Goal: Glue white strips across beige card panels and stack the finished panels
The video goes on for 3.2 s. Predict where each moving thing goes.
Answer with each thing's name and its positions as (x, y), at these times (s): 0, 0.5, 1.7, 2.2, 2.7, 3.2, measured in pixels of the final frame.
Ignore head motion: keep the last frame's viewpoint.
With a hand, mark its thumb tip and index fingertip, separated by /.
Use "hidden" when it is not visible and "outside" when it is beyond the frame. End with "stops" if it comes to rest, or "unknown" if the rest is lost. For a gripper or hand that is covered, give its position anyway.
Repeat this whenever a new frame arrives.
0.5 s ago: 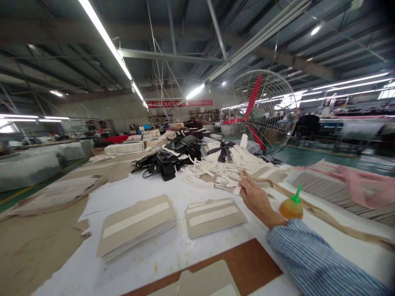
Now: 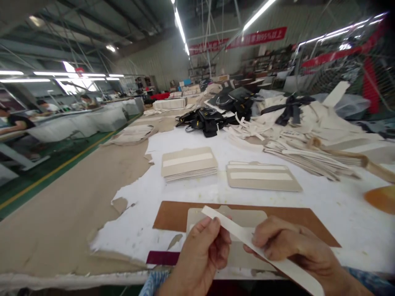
narrow white strip: (256, 245) (228, 221) hidden hidden (232, 230) (234, 223)
left hand: (221, 214)/(226, 225) (209, 216)/(201, 222) unknown
right hand: (270, 285)/(270, 269) (284, 222)/(267, 221) unknown

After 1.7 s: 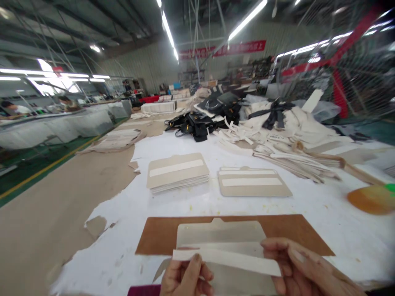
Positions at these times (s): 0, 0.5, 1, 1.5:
narrow white strip: hidden hidden (226, 249) (227, 237)

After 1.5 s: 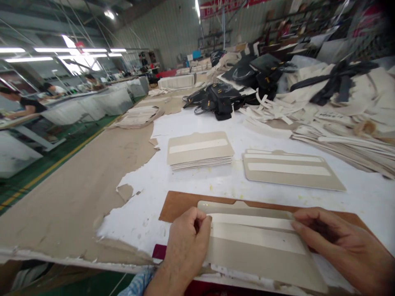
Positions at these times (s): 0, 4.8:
narrow white strip: (250, 221) (309, 198)
left hand: (206, 217)/(204, 233) (216, 205)/(240, 225)
right hand: (290, 224)/(291, 226) (352, 209)/(352, 206)

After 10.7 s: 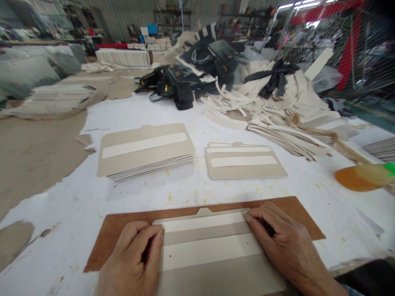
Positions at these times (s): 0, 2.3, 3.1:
beige card panel: (211, 255) (231, 205) (225, 159)
narrow white strip: (202, 223) (228, 178) (223, 149)
right hand: (249, 215)/(247, 223) (285, 195)/(281, 172) (229, 181)/(218, 140)

